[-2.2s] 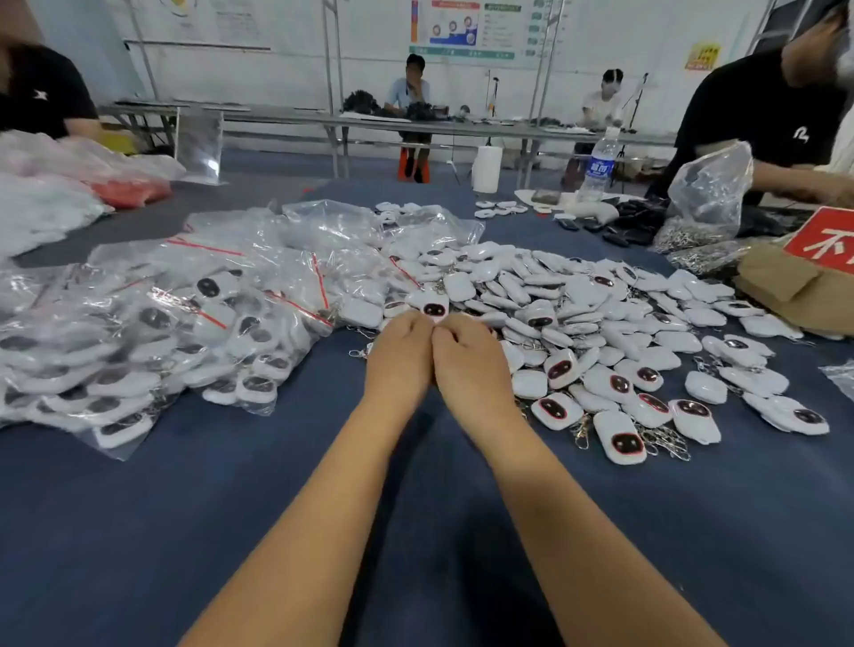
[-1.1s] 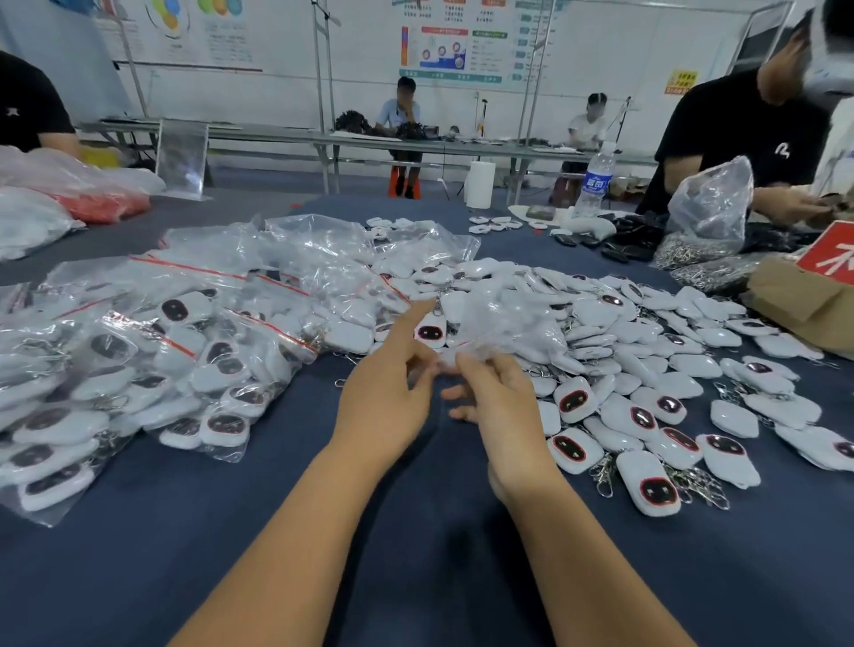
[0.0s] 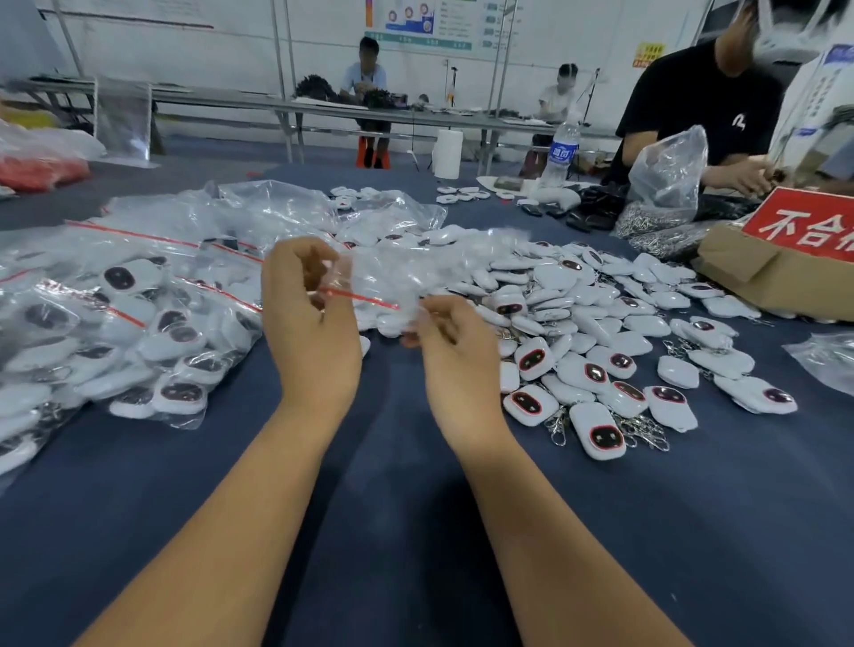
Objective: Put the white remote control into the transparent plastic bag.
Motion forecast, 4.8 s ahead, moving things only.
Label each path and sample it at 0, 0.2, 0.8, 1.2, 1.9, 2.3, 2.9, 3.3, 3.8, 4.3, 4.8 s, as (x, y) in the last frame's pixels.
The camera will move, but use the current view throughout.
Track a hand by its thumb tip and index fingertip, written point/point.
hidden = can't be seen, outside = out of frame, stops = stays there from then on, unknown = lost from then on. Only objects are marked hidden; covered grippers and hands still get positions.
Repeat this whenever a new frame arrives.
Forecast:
transparent zip bag with red strip: (420, 273) (269, 141) (347, 283) (338, 251) (399, 296) (259, 247) (310, 297) (329, 304) stops
white remote control keychain: hidden (430, 308) (425, 333) (402, 334) (427, 330) (436, 321) (424, 330) (400, 327) stops
left hand: (336, 257)/(338, 254) (192, 229)/(218, 214) (301, 305)/(316, 291) (312, 276)/(331, 300) (329, 284)/(363, 306) (204, 264)/(209, 208) (357, 335)/(378, 310) (382, 310)/(407, 321) (394, 324)/(411, 313) (389, 321)/(407, 311) (388, 327)/(405, 307)
right hand: (420, 319)/(412, 303) (433, 326)/(421, 295) (447, 322)/(416, 317) (394, 338)/(376, 286) (431, 312)/(419, 313) (416, 332)/(432, 307) (397, 335)/(411, 324) (387, 339)/(378, 332) (395, 352)/(383, 334) (399, 336)/(386, 331) (408, 324)/(391, 317)

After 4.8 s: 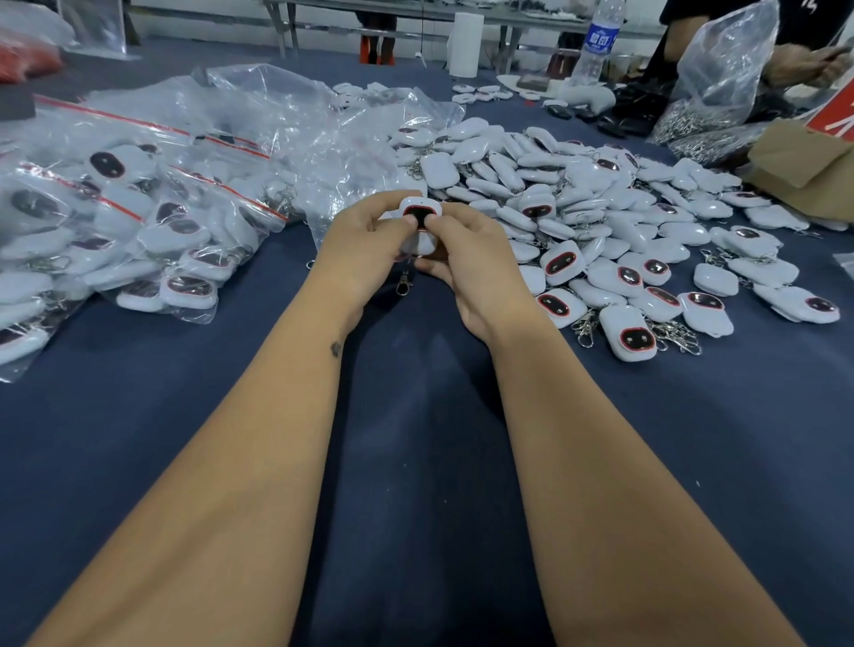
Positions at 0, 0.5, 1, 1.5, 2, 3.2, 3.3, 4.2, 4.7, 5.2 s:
transparent zip bag with red strip: (347, 180) (347, 180) (347, 180) (322, 165) (318, 218) (345, 135) (357, 171) (339, 211) (332, 211) (330, 199)
white remote control keychain: (419, 221) (420, 224) (420, 217) (454, 204) (427, 204) hidden hidden (308, 237) (302, 239) (298, 240)
white remote control keychain: (365, 243) (365, 243) (365, 243) (365, 243) (365, 243) (365, 243) (375, 241) (456, 219) (419, 215) (423, 220)
left hand: (405, 222)/(423, 200) (404, 224)/(420, 199) (408, 228)/(423, 199) (375, 224)/(379, 223) (386, 201)/(401, 190) (311, 135)/(318, 121) (365, 178)/(375, 166) (393, 241)/(398, 217) (384, 234)/(395, 224) (384, 231)/(397, 218)
right hand: (427, 219)/(408, 210) (427, 225)/(409, 219) (416, 243)/(410, 220) (416, 220)/(416, 206) (405, 210)/(409, 220) (364, 274)/(370, 228) (379, 271)/(397, 260) (435, 232)/(450, 213) (417, 239)/(404, 230) (422, 245)/(419, 245)

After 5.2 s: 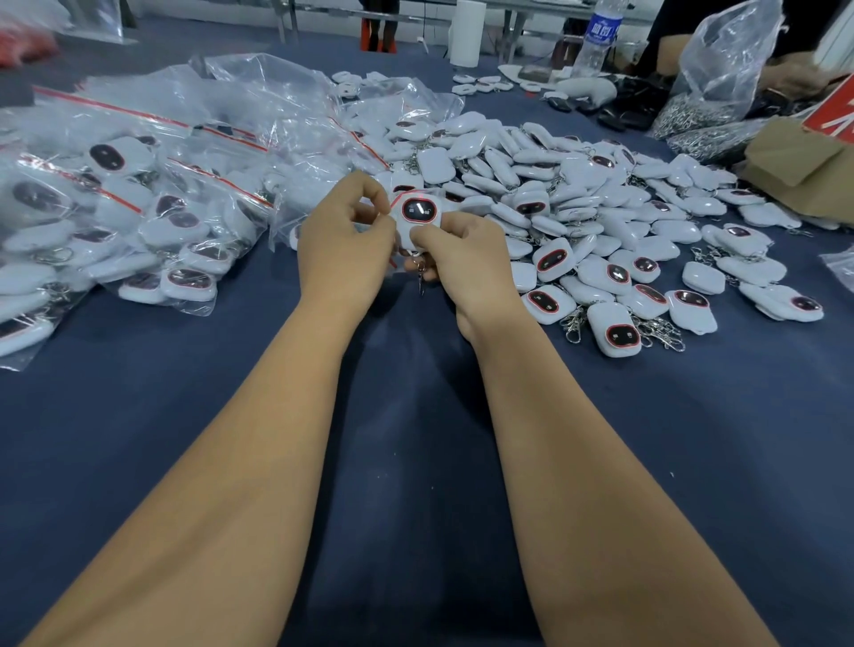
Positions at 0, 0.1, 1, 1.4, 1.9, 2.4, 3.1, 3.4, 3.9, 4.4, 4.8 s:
transparent zip bag with red strip: (327, 200) (327, 199) (332, 201) (330, 200) (330, 201) (348, 208) (359, 207) (358, 198) (343, 211) (349, 205) (346, 217)
white remote control keychain: (418, 219) (416, 217) (421, 223) (416, 221) (414, 226) (452, 206) (416, 218) (409, 218) hidden hidden hidden
white remote control keychain: hidden hidden hidden hidden hidden hidden (509, 246) (509, 246) (496, 246) (485, 246) (476, 246)
left hand: (381, 227)/(393, 216) (380, 221)/(395, 219) (405, 226)/(426, 220) (403, 220)/(420, 209) (403, 220)/(420, 223) (391, 224)/(380, 196) (377, 198)/(392, 195) (383, 194)/(396, 189) (357, 227)/(366, 245) (364, 219)/(372, 187) (379, 243)/(407, 232)
right hand: (417, 241)/(414, 242) (415, 237)/(405, 231) (422, 215)/(414, 220) (421, 221)/(409, 220) (418, 230)/(414, 234) (450, 217)/(457, 214) (399, 217)/(396, 233) (399, 257)/(372, 248) (484, 246)/(472, 214) (476, 256)/(468, 222) (487, 264)/(483, 252)

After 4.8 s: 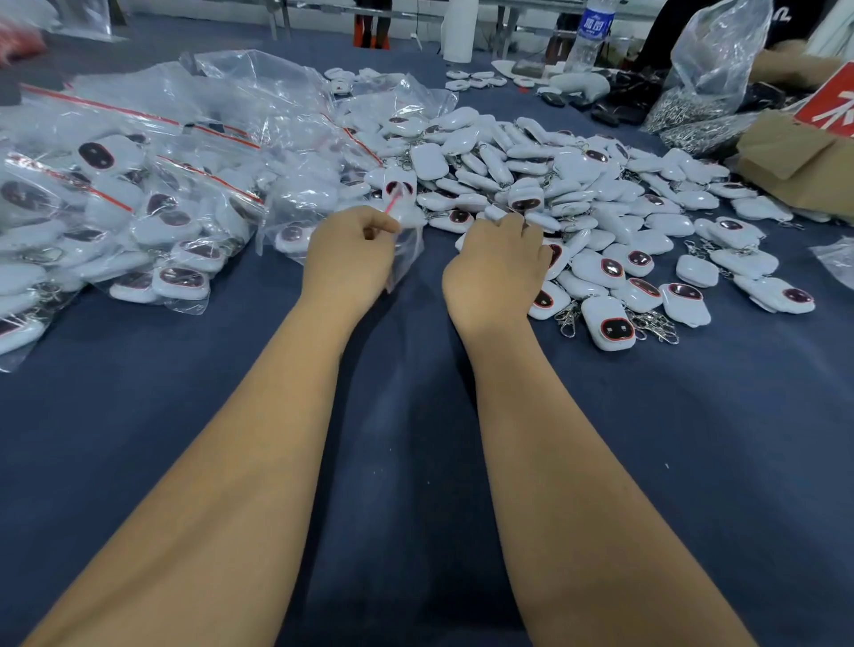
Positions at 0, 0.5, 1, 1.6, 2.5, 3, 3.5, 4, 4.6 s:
transparent zip bag with red strip: (339, 213) (321, 210) (316, 208) (314, 213) (314, 214) (311, 212) (314, 213) (337, 216) (337, 211)
white remote control keychain: (296, 237) (274, 237) (276, 238) (281, 239) (288, 239) (290, 239) (293, 239) (297, 239) hidden
white remote control keychain: (470, 241) (442, 206) (405, 219) (408, 224) (411, 227) (415, 219) (419, 221) (455, 205) (415, 210)
left hand: (372, 239)/(400, 228) (366, 229)/(389, 215) (376, 206)/(395, 222) (391, 219)/(405, 237) (398, 217)/(409, 242) (405, 215)/(420, 222) (410, 220)/(423, 220) (408, 224)/(411, 202) (375, 205)/(392, 205)
right hand: (481, 260)/(477, 247) (467, 185)/(446, 197) (403, 230)/(403, 184) (405, 250)/(393, 210) (416, 233)/(401, 209) (417, 228)/(412, 210) (421, 230)/(413, 214) (454, 214)/(455, 206) (414, 218)/(426, 211)

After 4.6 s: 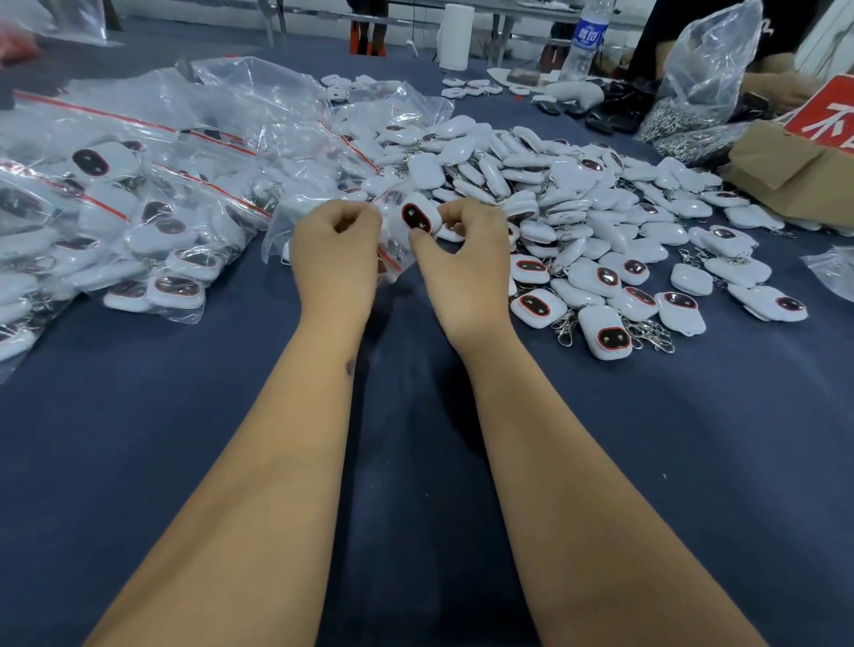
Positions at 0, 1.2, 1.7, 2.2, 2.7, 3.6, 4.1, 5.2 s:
white remote control keychain: hidden (440, 233) (444, 224) (472, 223) (448, 229) (427, 235) (427, 240) (471, 196)
left hand: (372, 214)/(389, 214) (358, 242)/(371, 246) (412, 252)/(410, 209) (433, 268)/(432, 263) (381, 242)/(412, 218) (420, 230)/(437, 222) (416, 231)/(434, 226) (405, 238)/(407, 223)
right hand: (411, 227)/(423, 221) (427, 254)/(458, 222) (441, 234)/(443, 207) (462, 218)/(468, 199) (442, 252)/(450, 207) (427, 242)/(411, 236) (426, 246)/(407, 238) (476, 195)/(482, 201)

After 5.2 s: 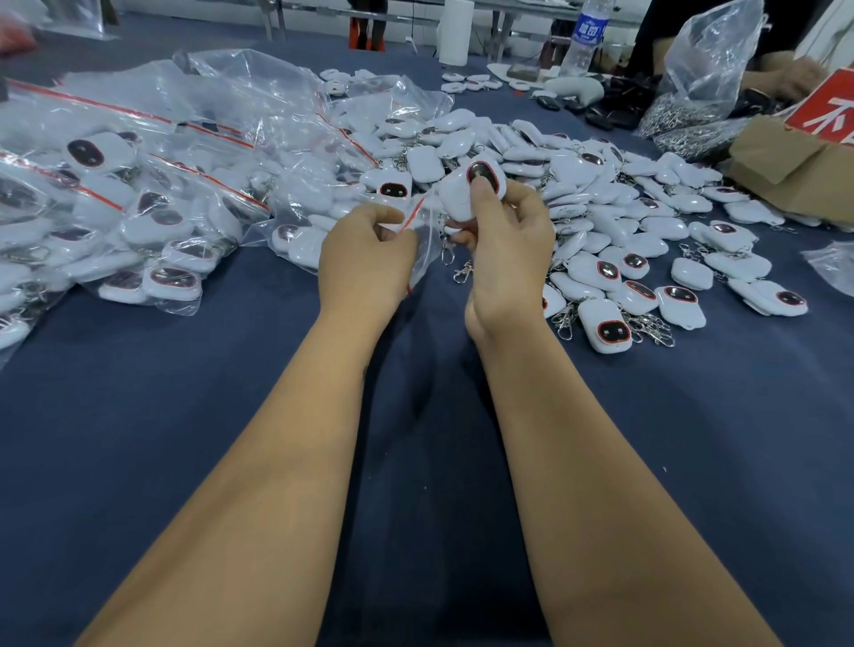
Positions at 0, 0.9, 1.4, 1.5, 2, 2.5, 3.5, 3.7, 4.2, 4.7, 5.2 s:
white remote control keychain: (530, 262) (530, 262) (488, 262) (480, 262) (439, 261) (454, 221) (426, 230) stops
left hand: (404, 230)/(406, 215) (412, 208)/(419, 199) (371, 247)/(367, 231) (364, 254)/(364, 238) (389, 244)/(400, 218) (402, 249)/(433, 241) (402, 239)/(414, 248) (402, 237)/(411, 251) (412, 236)/(427, 239) (414, 231)/(422, 246) (412, 233)/(423, 238)
right hand: (476, 187)/(482, 193) (432, 228)/(446, 196) (480, 273)/(497, 235) (472, 270)/(476, 225) (418, 264)/(430, 233) (461, 215)/(454, 206) (420, 247)/(410, 247) (420, 254)/(409, 244) (429, 230)/(421, 222) stops

